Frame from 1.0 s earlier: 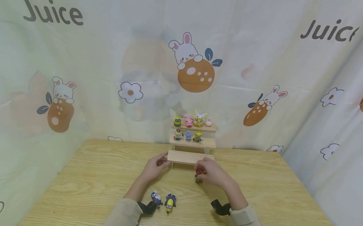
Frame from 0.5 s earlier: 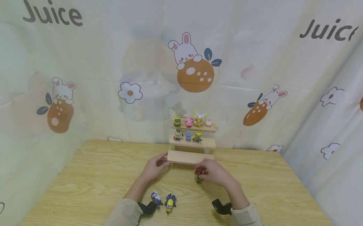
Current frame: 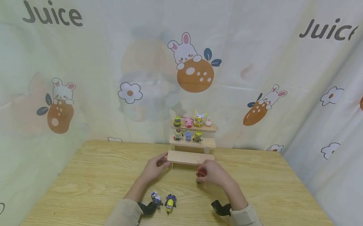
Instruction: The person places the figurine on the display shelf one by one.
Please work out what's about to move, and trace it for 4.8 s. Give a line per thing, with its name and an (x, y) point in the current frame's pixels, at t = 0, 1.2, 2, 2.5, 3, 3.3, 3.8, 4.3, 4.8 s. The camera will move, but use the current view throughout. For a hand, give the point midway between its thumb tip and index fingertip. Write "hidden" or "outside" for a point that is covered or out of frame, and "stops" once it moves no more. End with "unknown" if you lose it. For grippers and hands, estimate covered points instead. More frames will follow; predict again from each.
orange fox figurine in green shirt: (200, 175) (202, 173) (212, 141) (209, 135) stops
right hand: (202, 174) (207, 167) (217, 137) (214, 130) (213, 130) (214, 130) (205, 141) (177, 195) (176, 203)

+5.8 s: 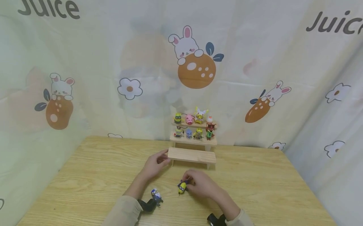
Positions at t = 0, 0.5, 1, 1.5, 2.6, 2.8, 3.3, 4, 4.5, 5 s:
yellow minion figurine with dark blue cape: (183, 186) (183, 185) (185, 190) (181, 178) (177, 148) stops
blue and gray rabbit figurine: (157, 195) (157, 195) (157, 195) (157, 195) (157, 195) (157, 195) (157, 195) (157, 195) (158, 197) (165, 191)
right hand: (191, 182) (186, 181) (186, 188) (185, 174) (183, 145) (182, 145) (182, 146) (164, 187) (163, 194) (170, 189)

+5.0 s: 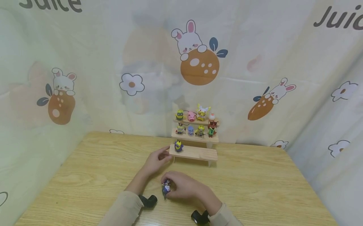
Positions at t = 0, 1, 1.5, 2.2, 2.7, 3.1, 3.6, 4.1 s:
blue and gray rabbit figurine: (166, 188) (193, 154) (195, 151) (194, 150) (191, 147) (191, 146) (190, 146) hidden
right hand: (171, 186) (194, 152) (198, 149) (199, 146) (195, 144) stops

